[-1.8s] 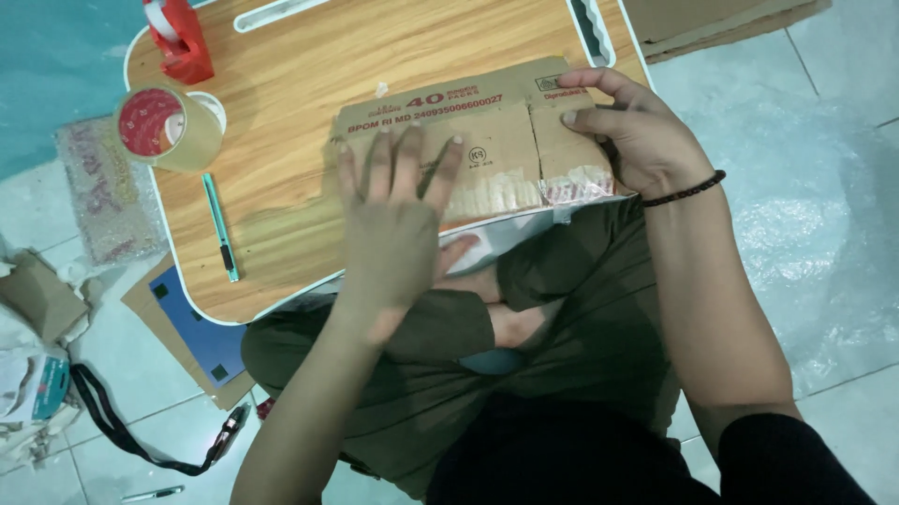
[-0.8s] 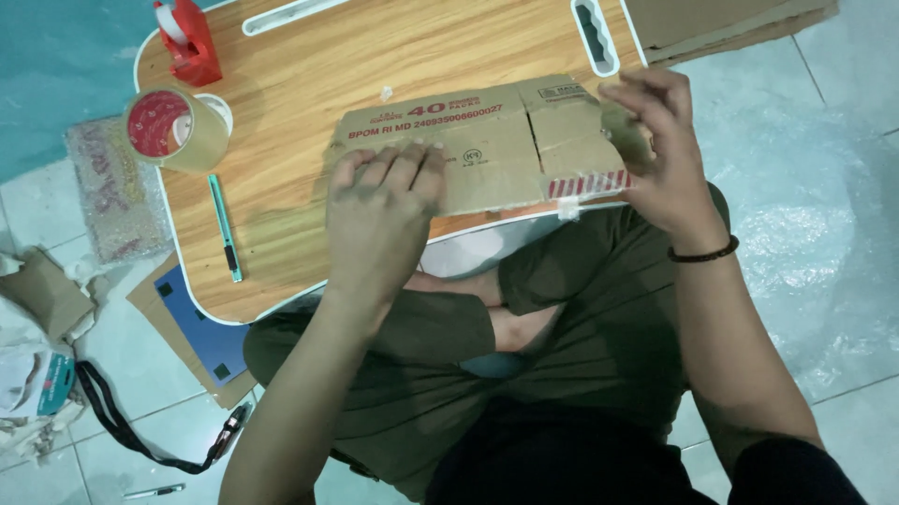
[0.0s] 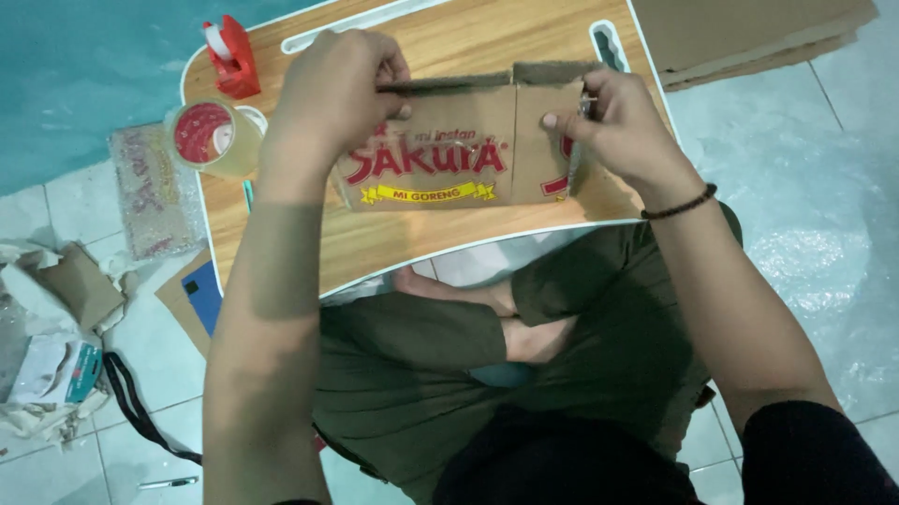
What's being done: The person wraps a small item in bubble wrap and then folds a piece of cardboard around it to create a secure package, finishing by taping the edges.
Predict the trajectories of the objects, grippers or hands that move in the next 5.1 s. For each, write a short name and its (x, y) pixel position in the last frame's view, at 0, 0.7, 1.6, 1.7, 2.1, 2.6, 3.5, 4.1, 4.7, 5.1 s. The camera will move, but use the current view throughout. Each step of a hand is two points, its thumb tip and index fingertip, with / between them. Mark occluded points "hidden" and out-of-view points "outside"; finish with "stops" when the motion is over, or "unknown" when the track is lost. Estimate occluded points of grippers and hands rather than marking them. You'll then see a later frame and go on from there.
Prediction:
folded Sakura cardboard package: (466, 140) (448, 141) (446, 154) (444, 151) (449, 151) (449, 154) (447, 153) (443, 158) stops
left hand: (395, 110)/(395, 85) (399, 114)/(394, 69) (398, 117)/(398, 109) (406, 123)/(401, 112) (425, 143)/(404, 107) (428, 145)/(408, 115) (427, 141)/(406, 114) (406, 143)/(391, 120) (409, 245)/(405, 249) (431, 301)/(413, 273)
right hand: (552, 123)/(556, 101) (531, 117)/(533, 70) (534, 110)/(527, 101) (532, 117)/(523, 104) (538, 127)/(521, 107) (519, 118)/(513, 120) (530, 172)/(513, 137) (492, 198)/(468, 118) (493, 204)/(462, 125) (487, 204)/(460, 124)

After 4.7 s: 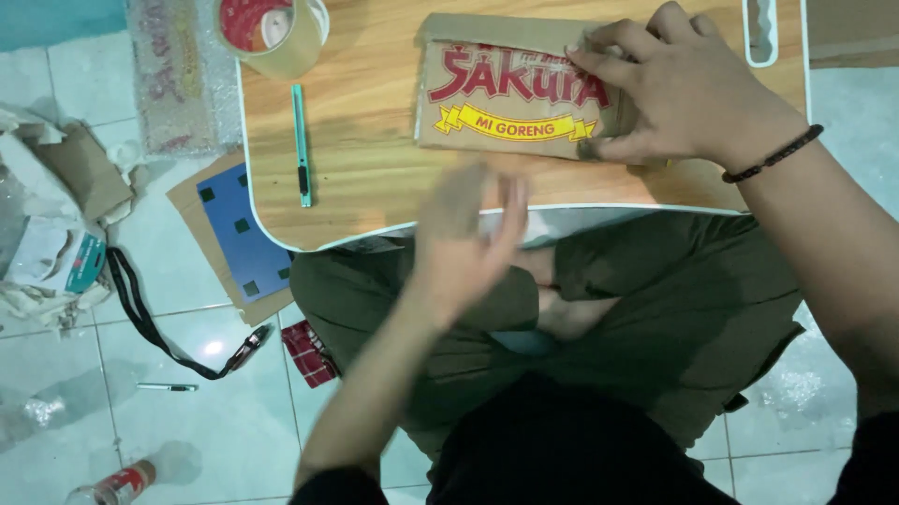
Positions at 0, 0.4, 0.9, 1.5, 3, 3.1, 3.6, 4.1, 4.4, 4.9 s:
folded Sakura cardboard package: (545, 90) (548, 87) (545, 88) (547, 88) (563, 85) (561, 85) (556, 87) (552, 88) (551, 88) (556, 82)
small clear tape piece: hidden (479, 226) (474, 227) (515, 212) (586, 47) (582, 48) (581, 53) (577, 54) (570, 56) (575, 49)
left hand: (518, 188)/(510, 193) (493, 250)/(474, 215) (472, 234)/(474, 232) (503, 232)/(513, 222) (557, 61)/(590, 54) (554, 65)/(587, 60) (549, 70)/(582, 65) (530, 74)/(575, 73) (518, 65)/(567, 74) (500, 122)/(560, 121)
right hand: (594, 153)/(583, 46) (589, 151)/(582, 44) (586, 157)/(577, 40) (588, 154)/(582, 44) (586, 165)/(583, 33) (589, 165)/(580, 36) (594, 156)/(577, 44) (589, 156)/(576, 58) (583, 153)/(571, 74) (577, 138)/(568, 87)

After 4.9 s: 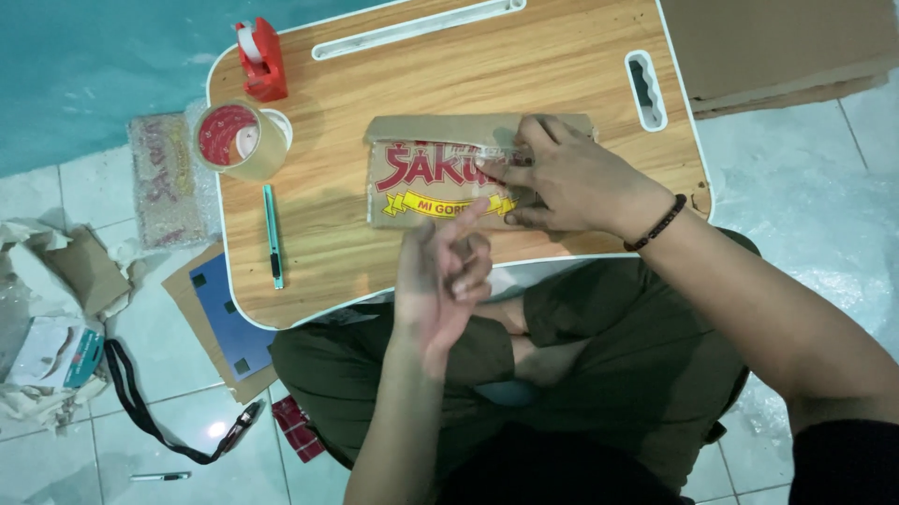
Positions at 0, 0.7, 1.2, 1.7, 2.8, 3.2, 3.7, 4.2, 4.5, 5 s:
folded Sakura cardboard package: (482, 171) (484, 174) (485, 174) (492, 173) (479, 175) (490, 178) (494, 178) (500, 181) (504, 184) (490, 179)
small clear tape piece: hidden hidden (419, 293) (422, 292) (427, 306) (404, 228) (414, 190) (419, 149) (421, 150) hidden
left hand: (427, 214)/(484, 205) (483, 352)/(512, 349) (431, 302)/(427, 282) (422, 301)/(429, 298) (434, 345)/(433, 319) (408, 281)/(410, 242) (399, 234)/(414, 198) (404, 189)/(424, 158) (403, 190)/(425, 159) (460, 326)/(465, 321)
right hand: (504, 215)/(496, 173) (518, 217)/(503, 154) (532, 217)/(510, 148) (535, 214)/(519, 139) (530, 220)/(483, 141) (527, 221)/(480, 144) (532, 230)/(478, 150) (538, 230)/(481, 155) (541, 235)/(470, 154) (536, 230)/(467, 152)

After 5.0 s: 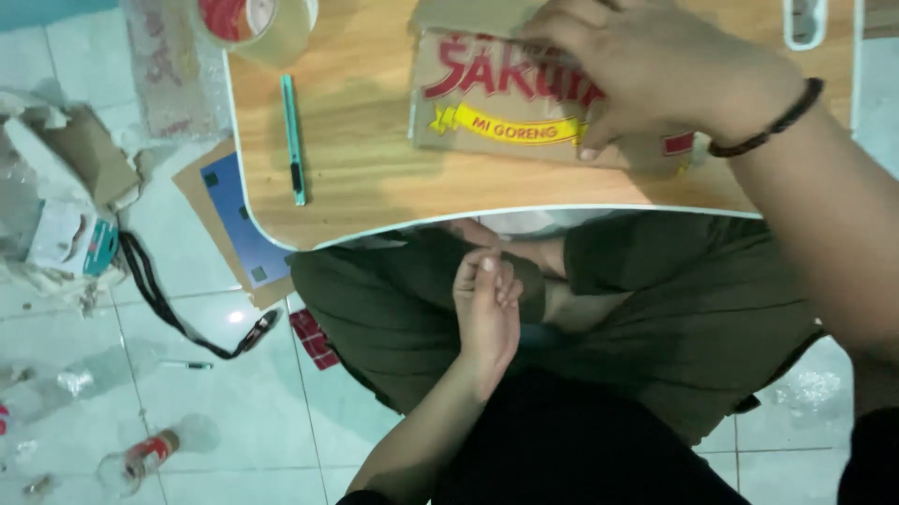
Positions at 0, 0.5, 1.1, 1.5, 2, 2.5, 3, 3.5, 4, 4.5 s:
folded Sakura cardboard package: (556, 80) (549, 88) (548, 89) (548, 92) (552, 91) (566, 83) (575, 90) (564, 88) stops
wide clear tape strip: (517, 222) (517, 222) (496, 231) (504, 230) (567, 252) (536, 117) (547, 84) (545, 79) (548, 80) (561, 79)
left hand: (491, 259)/(496, 254) (461, 244)/(470, 235) (445, 235)/(456, 234) (450, 227)/(461, 223) (553, 275)/(574, 266) (488, 131)/(498, 116) (534, 91)/(530, 40) (520, 80)/(525, 48) (533, 89)/(530, 48) (548, 94)/(558, 44)
right hand: (602, 154)/(533, 36) (600, 162)/(536, 46) (606, 165)/(534, 47) (600, 164)/(530, 46) (593, 162)/(545, 27) (602, 151)/(558, 14) (595, 161)/(572, 2) (593, 163)/(567, 4) (604, 82)/(582, 7) (615, 78)/outside

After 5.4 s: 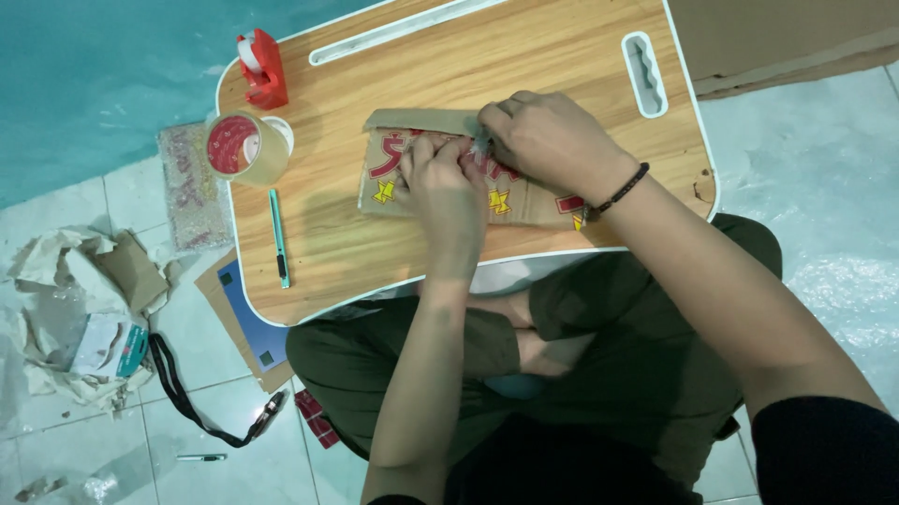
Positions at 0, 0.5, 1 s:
left hand: (466, 163)/(469, 145) (499, 163)/(470, 139) (483, 135)/(478, 130)
right hand: (495, 139)/(499, 121) (500, 121)/(502, 104) (505, 140)/(501, 121)

